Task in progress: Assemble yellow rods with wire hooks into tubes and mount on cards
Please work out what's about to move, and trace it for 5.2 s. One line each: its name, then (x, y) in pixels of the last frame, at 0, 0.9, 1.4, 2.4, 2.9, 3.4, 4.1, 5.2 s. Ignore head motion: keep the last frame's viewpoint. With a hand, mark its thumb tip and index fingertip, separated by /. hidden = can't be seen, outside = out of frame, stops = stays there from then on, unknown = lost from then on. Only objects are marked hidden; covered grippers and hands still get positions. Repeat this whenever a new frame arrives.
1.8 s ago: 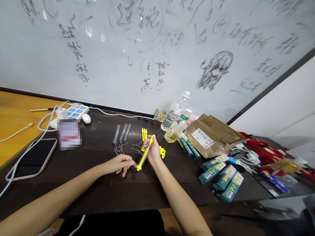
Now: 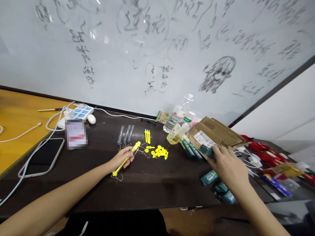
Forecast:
yellow spring scale with wire hook: (127, 159) (118, 151) (118, 153) (121, 154) (123, 156) (120, 159) (124, 160) (125, 158)
long teal and white carton: (211, 155) (151, 143) (147, 168) (153, 163) (158, 166) (160, 167) stops
left hand: (135, 154)/(135, 154) (128, 147)/(125, 143) (127, 148)/(125, 146) (134, 151)/(131, 145) (136, 155)/(133, 149) (134, 153)/(130, 152) (133, 159)/(136, 157) (133, 161)/(134, 158)
right hand: (210, 157)/(212, 154) (163, 141)/(165, 141) (150, 157)/(148, 150) (141, 160)/(134, 147) (132, 160)/(136, 150) (137, 161)/(138, 151) (142, 159)/(143, 149) (138, 164)/(140, 155)

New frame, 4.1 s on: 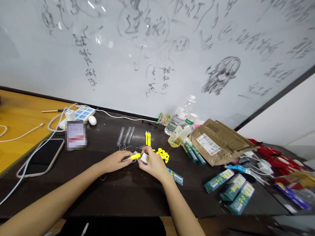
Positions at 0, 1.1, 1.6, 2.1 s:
yellow spring scale with wire hook: (123, 161) (124, 160) (127, 159) (132, 158)
right hand: (141, 161)/(142, 151) (137, 166)/(139, 158) (137, 166)/(139, 160) (137, 168)/(138, 160)

